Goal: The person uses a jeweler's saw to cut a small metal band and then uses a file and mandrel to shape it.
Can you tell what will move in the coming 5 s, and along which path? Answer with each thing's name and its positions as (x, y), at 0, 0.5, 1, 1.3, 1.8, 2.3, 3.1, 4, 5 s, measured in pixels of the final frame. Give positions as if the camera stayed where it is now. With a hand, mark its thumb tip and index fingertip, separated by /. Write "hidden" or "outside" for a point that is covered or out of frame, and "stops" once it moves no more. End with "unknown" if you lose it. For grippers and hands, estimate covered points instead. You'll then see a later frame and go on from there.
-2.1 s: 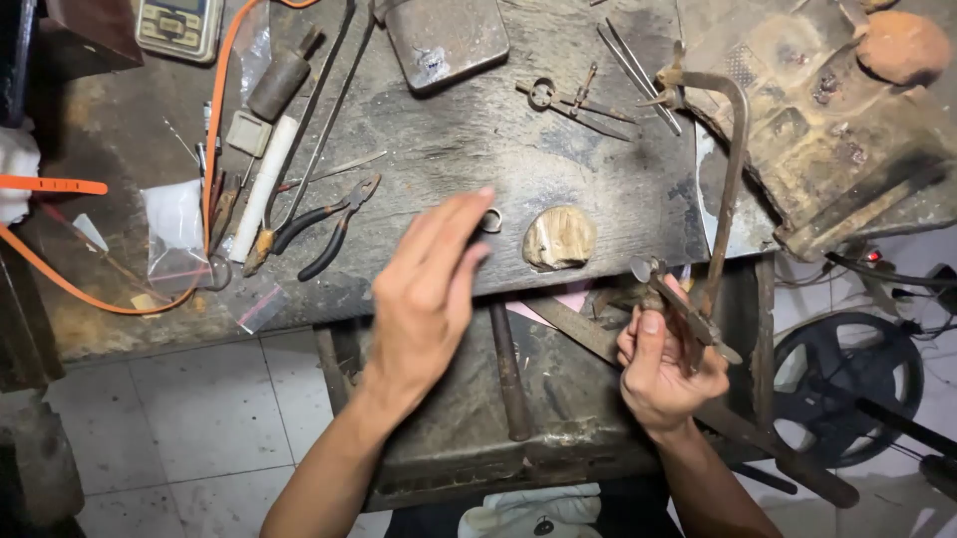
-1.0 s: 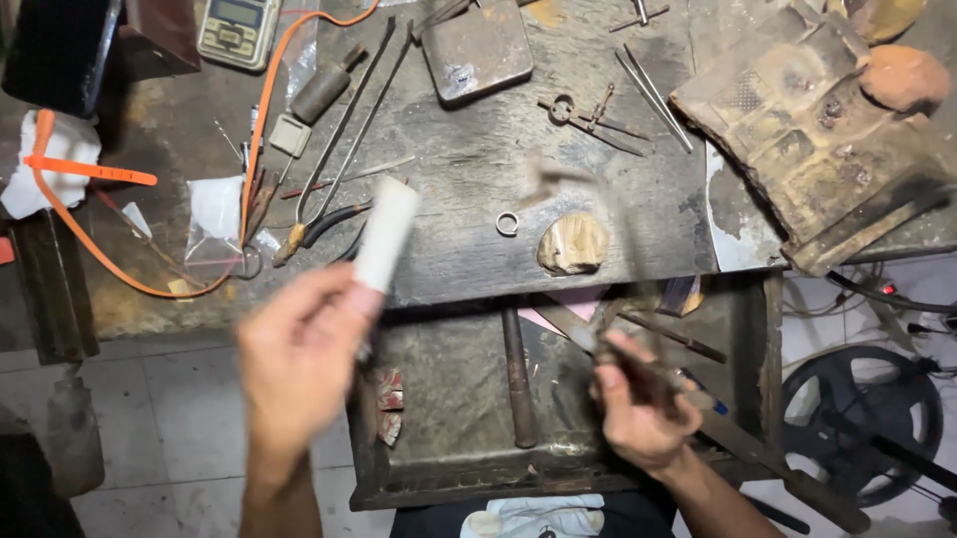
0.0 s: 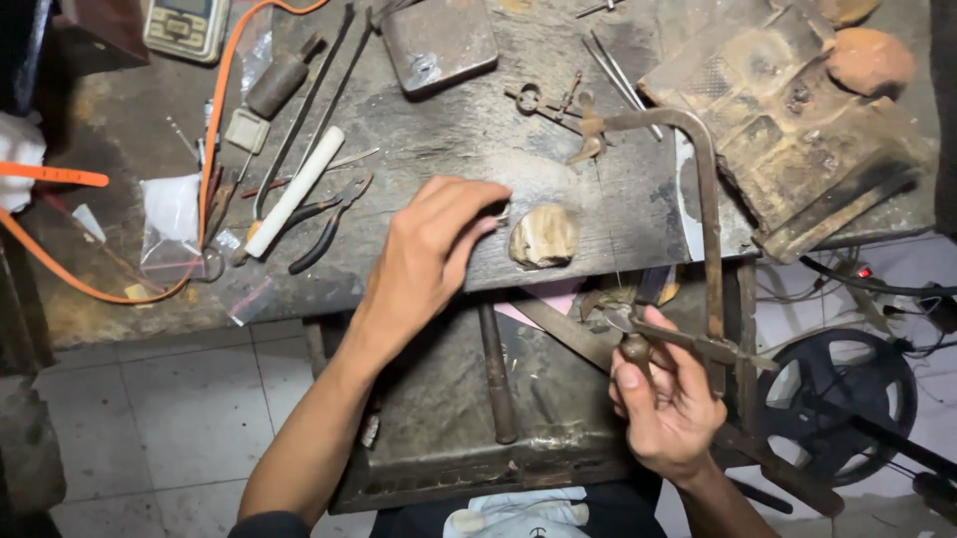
jeweler's saw: (712, 247) (666, 237) (587, 242) (570, 244) (554, 242) (544, 249) (540, 260) (568, 282) (568, 280)
small metal ring band: (501, 214) (515, 211) (529, 208) (535, 203) stops
left hand: (499, 220)/(505, 196) (541, 211)/(572, 192) (536, 218)/(515, 218) (523, 210)/(517, 212) (516, 209)/(517, 212) (513, 213)/(507, 222) stops
right hand: (627, 370)/(656, 317) (617, 355)/(647, 306) (578, 347)/(578, 339) (569, 340)/(581, 319) (559, 332)/(573, 301) (567, 328)/(564, 294) (567, 349)/(566, 311) (571, 365)/(585, 338) (570, 368)/(579, 337)

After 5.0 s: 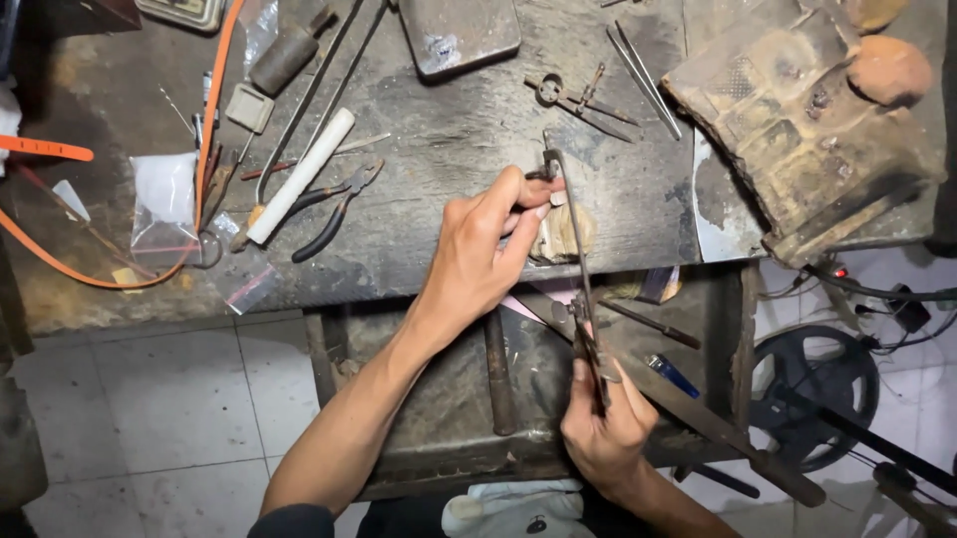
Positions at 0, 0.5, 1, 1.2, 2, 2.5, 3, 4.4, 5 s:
jeweler's saw: (583, 276) (584, 258) (573, 246) (575, 243) (575, 262) (574, 245) (580, 273) (575, 268) (591, 287)
right hand: (581, 364)/(593, 334) (579, 347)/(595, 320) (566, 334)/(576, 309) (568, 333)/(578, 305) (569, 359)/(586, 326) (570, 336)/(585, 299) (568, 366)/(582, 338) (571, 361)/(587, 329) (578, 379)/(591, 345)

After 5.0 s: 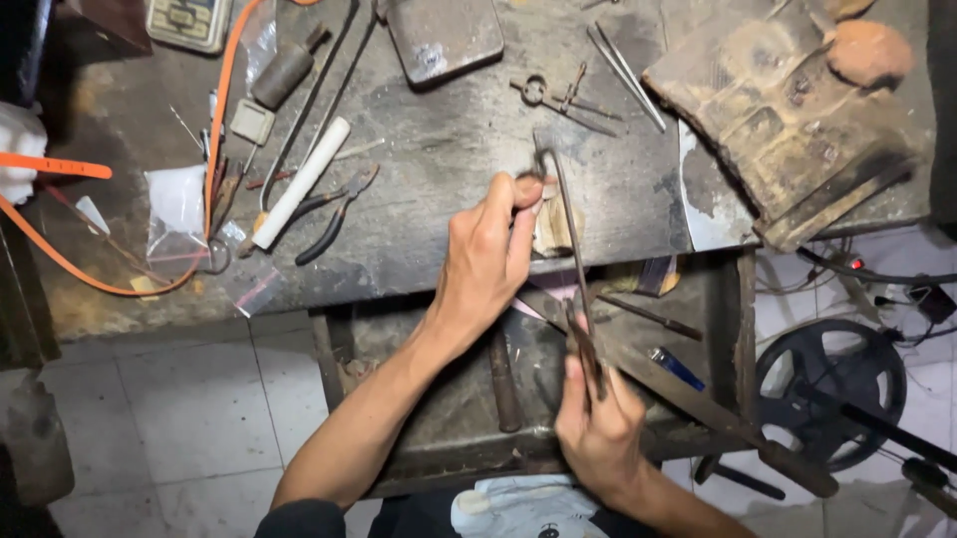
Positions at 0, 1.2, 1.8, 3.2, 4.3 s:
jeweler's saw: (580, 276) (566, 270) (579, 269) (578, 238) (771, 228)
left hand: (529, 205)/(529, 202) (530, 208)/(528, 205) (527, 206)/(525, 205) (519, 203)/(525, 201) (532, 198)/(536, 179)
right hand: (571, 367)/(581, 333) (566, 370)/(582, 334) (568, 362)/(576, 324) (555, 332)/(567, 294) (659, 308)/(680, 278)

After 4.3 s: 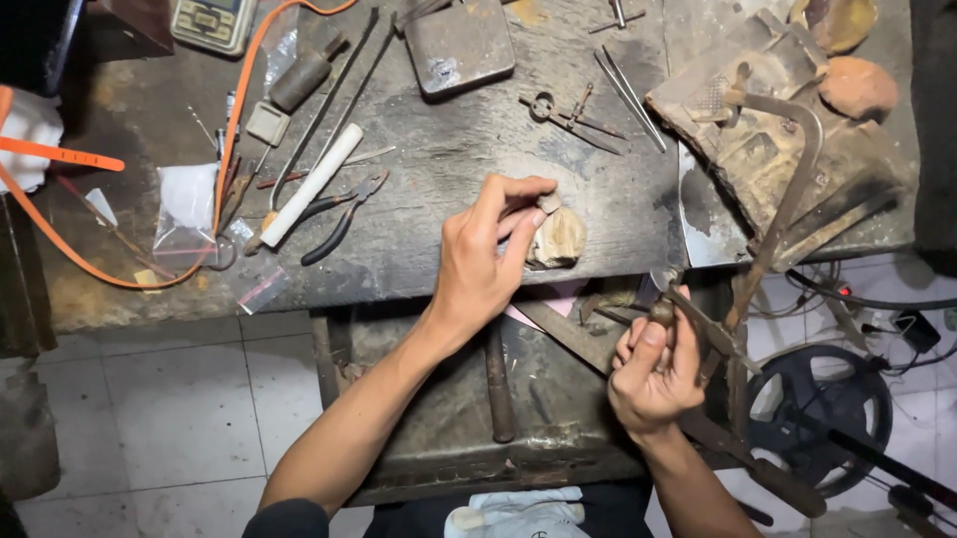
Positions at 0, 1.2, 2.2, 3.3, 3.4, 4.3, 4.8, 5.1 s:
jeweler's saw: (766, 251) (756, 248) (749, 231) (535, 303) (529, 308) (665, 275) (680, 266) (680, 237)
white wax candle stick: (313, 185) (313, 185) (313, 185) (493, 327) (483, 318) (326, 150) stops
small metal ring band: (549, 202) (533, 212) (477, 221) (477, 221) (477, 221) (477, 221) (499, 203) (513, 192)
left hand: (539, 212)/(543, 194) (538, 213)/(537, 194) (506, 348)/(527, 306) (477, 324)/(503, 309) (464, 318)/(493, 298) (508, 350)/(499, 316) (456, 256)/(483, 215) (505, 192)/(516, 170)
right hand: (656, 325)/(677, 296) (658, 318)/(677, 291) (650, 323)/(672, 293) (550, 382)/(554, 352) (554, 385)/(553, 359) (612, 356)/(627, 324) (618, 357)/(629, 331) (613, 349)/(630, 307)

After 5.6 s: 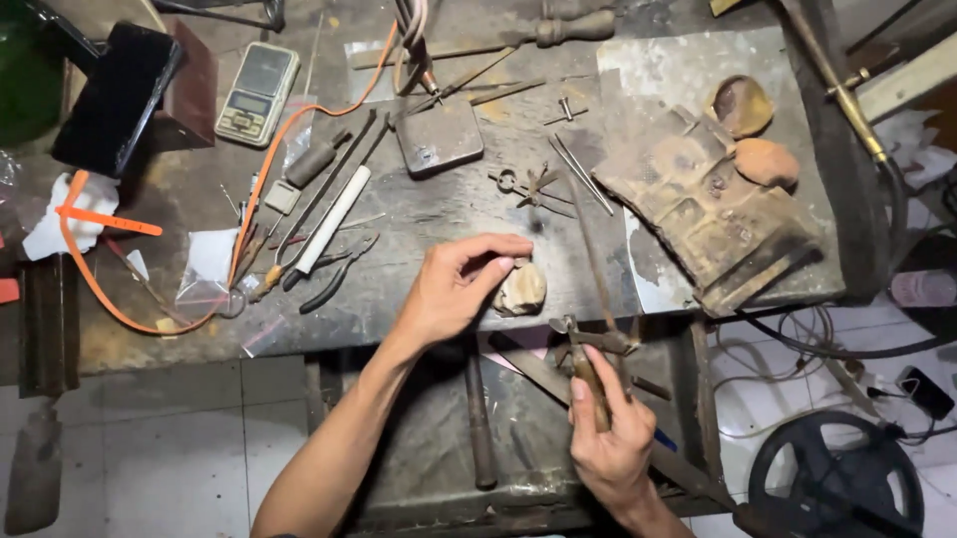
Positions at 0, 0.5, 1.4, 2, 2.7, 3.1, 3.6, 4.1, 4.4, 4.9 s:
jeweler's saw: (601, 287) (555, 280) (560, 282) (576, 317) (567, 315) (576, 308) (560, 292) (560, 281) (561, 280) (582, 314)
left hand: (508, 261)/(528, 252) (511, 259)/(512, 255) (514, 270)/(501, 273) stops
right hand: (577, 385)/(590, 349) (558, 374)/(563, 351) (562, 378)/(566, 347) (576, 411)/(580, 386) (571, 411)/(572, 375) (584, 405)/(583, 367) (569, 395)/(567, 356) (559, 367)/(561, 328) (561, 365)/(561, 325) (588, 409)/(587, 368)

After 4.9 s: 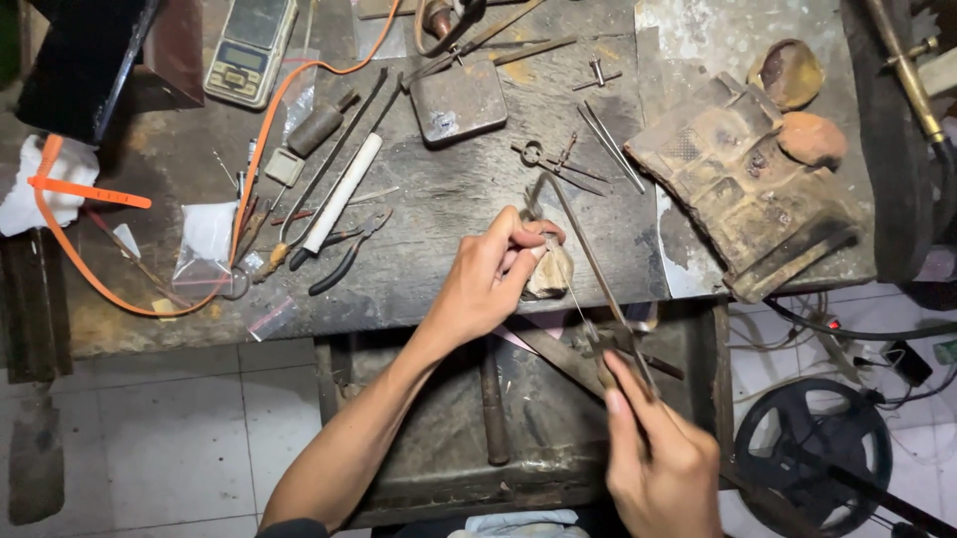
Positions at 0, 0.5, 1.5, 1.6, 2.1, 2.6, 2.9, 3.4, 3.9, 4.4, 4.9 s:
jeweler's saw: (612, 299) (588, 279) (603, 287) (587, 255) (607, 289) (593, 283) (590, 282) (592, 289) (606, 301) (592, 282) (596, 273)
right hand: (615, 397)/(615, 355) (592, 369)/(591, 328) (607, 385)/(604, 343) (583, 339)/(580, 299) (608, 386)/(606, 342) (598, 380)/(596, 336) (596, 378)/(594, 334) (604, 391)/(601, 349) (611, 396)/(609, 351) (587, 374)/(588, 329) (587, 355)/(588, 311)

